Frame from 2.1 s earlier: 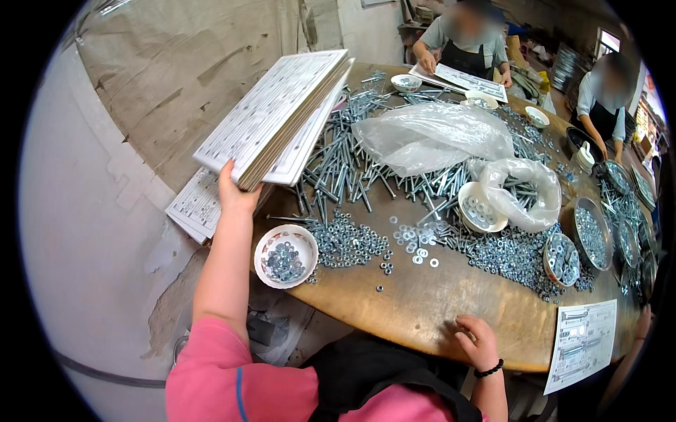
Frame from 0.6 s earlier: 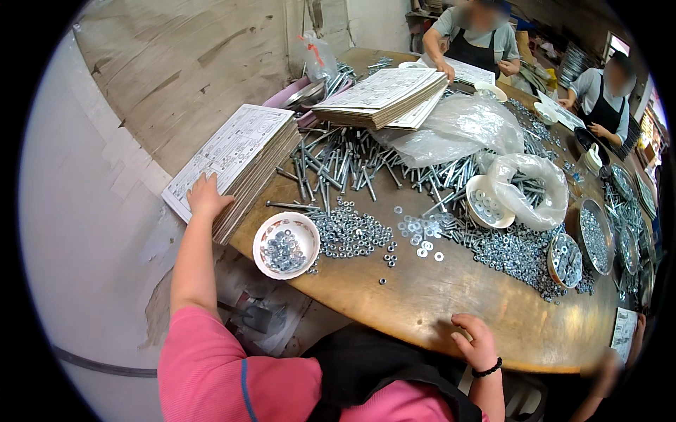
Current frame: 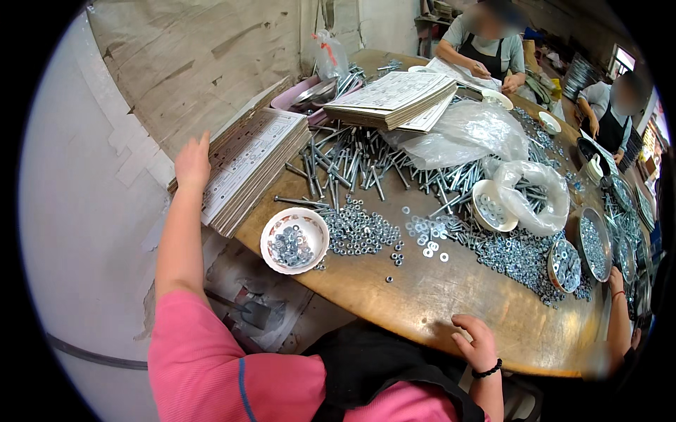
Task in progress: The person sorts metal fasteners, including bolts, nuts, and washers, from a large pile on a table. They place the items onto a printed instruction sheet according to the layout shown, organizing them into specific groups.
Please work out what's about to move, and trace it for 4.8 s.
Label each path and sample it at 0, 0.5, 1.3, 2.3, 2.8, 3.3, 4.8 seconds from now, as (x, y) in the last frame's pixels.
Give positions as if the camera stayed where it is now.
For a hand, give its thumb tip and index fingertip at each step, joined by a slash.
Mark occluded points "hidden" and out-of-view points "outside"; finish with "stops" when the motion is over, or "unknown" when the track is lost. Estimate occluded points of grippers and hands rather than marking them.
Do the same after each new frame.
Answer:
thin stack of instruction cards: (235, 132) (306, 95) (515, 283) (457, 329) (464, 319) stops
left hand: (203, 158)/(205, 140) (234, 161)/(244, 136) (437, 242)/(419, 190) (397, 299)/(403, 267) (409, 285)/(416, 263) (427, 312)/(444, 285) (426, 309)/(442, 283)
right hand: (452, 337)/(456, 322) (468, 328)/(472, 312) (559, 359)/(566, 333) (516, 372)/(534, 353) (534, 335)/(542, 326) (498, 244)/(500, 237) (524, 253)/(524, 248)

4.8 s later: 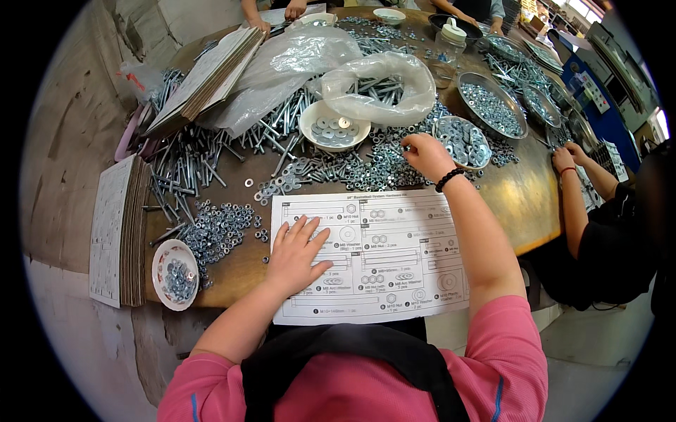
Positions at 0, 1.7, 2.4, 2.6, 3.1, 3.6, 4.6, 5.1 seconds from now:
large hex nut: (407, 149) (350, 209) stops
medium flat washer: hidden hidden hidden hidden hidden hidden (291, 186) (386, 223)
right hand: (405, 153)/(403, 147) (384, 293)/(386, 284) (427, 251)/(431, 238) (464, 174)/(466, 167) (398, 165)/(397, 160) (295, 179)/(296, 172) (306, 189)/(297, 187) (395, 225)/(390, 220)

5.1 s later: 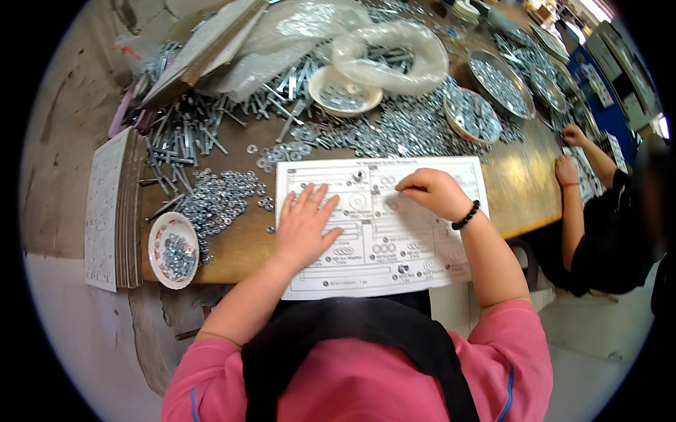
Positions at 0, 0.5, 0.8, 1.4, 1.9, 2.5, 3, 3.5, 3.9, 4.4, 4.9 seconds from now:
medium flat washer: (397, 191) (422, 258) (430, 262) stops
large flat washer: hidden hidden hidden hidden (351, 107) (357, 203) (363, 200) stops
right hand: (405, 194)/(400, 189) (430, 263)/(426, 255) (429, 221)/(427, 209) (349, 127)/(356, 113) (357, 122)/(352, 119) (375, 213)/(362, 203) (381, 210)/(371, 195) (319, 226)/(309, 216) (275, 235)/(272, 225) (272, 226)/(276, 223) (272, 233)/(266, 227)

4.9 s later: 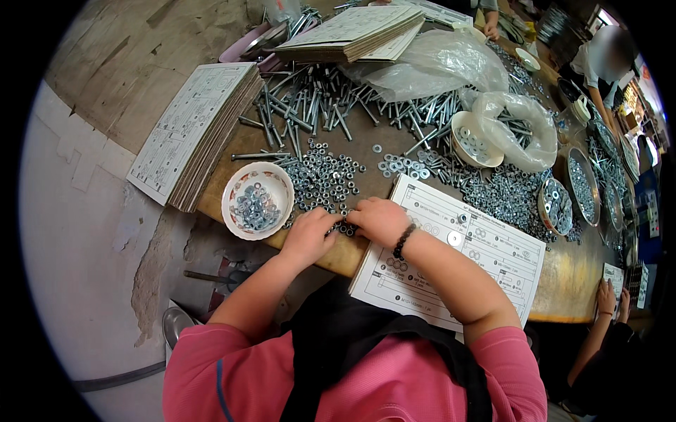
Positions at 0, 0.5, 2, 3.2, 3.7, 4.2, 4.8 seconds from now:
three small hex nuts: (338, 223) (335, 219) (412, 221) stops
two small hex nuts: (349, 222) (348, 218) (474, 257) hidden hidden hidden hidden
pair of small washers: hidden hidden hidden hidden (310, 180) (441, 228) (431, 228)
left hand: (336, 234)/(337, 219) (334, 230)/(335, 216) (400, 224)/(406, 213) (269, 209)/(273, 204) (309, 190)/(308, 184) (431, 229)/(432, 223) (414, 232)/(421, 231)
right hand: (360, 230)/(356, 223) (359, 225)/(356, 224) (468, 275)/(471, 264) (441, 274)/(442, 262) (457, 269)/(460, 258) (458, 249)/(458, 241) (441, 244)/(435, 237)

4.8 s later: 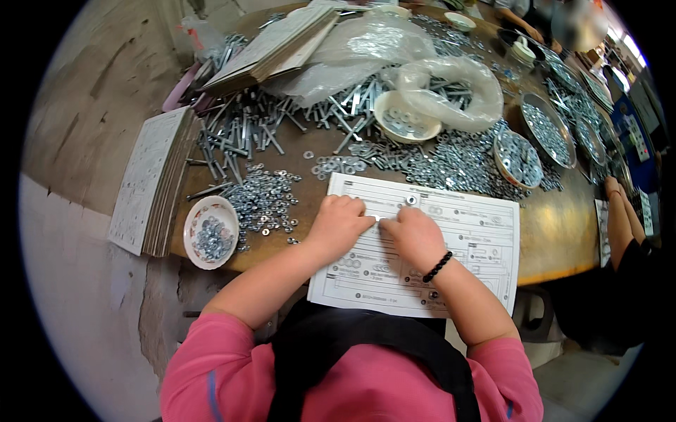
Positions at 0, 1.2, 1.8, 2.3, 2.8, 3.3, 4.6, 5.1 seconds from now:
long steel bolt: hidden (229, 145) (363, 264) (377, 287) stops
thick medium steel bolt: hidden hidden hidden hidden hidden hidden (421, 133) (354, 188)
left hand: (363, 227)/(371, 224) (229, 152)/(222, 161) (333, 275)/(330, 255) (330, 289)/(335, 276) (331, 286)/(337, 269) (332, 249)/(334, 241) (324, 237)/(329, 230) (344, 197)/(347, 178)
right hand: (396, 233)/(389, 227) (372, 256)/(365, 243) (384, 278)/(382, 265) (431, 285)/(432, 280) (431, 284)/(432, 276) (464, 128)/(464, 125) (422, 130)/(421, 123) (363, 193)/(365, 189)

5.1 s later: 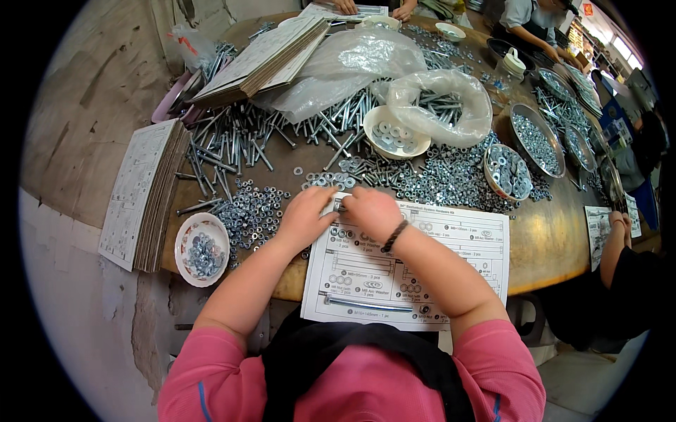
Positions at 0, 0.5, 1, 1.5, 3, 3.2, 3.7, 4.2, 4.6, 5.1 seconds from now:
thick medium steel bolt: (342, 205) (373, 211) (374, 207) (363, 210) stops
slim steel bolt: hidden hidden hidden hidden (396, 225) (369, 228) (365, 257) stops
left hand: (333, 213)/(335, 194) (346, 209)/(346, 203) (345, 207)/(345, 195) (337, 158)/(339, 142) (346, 257)/(349, 248) (342, 264)/(345, 254) (340, 272)/(347, 255) (343, 264)/(349, 243) (317, 158)/(315, 138) (321, 137)/(325, 118)
right hand: (351, 209)/(353, 205) (403, 221)/(403, 214) (408, 217)/(408, 206) (382, 183)/(380, 175) (407, 220)/(408, 215) (394, 239)/(393, 232) (387, 279)/(391, 262) (391, 264)/(393, 250) (359, 169)/(357, 163) (352, 155)/(354, 147)

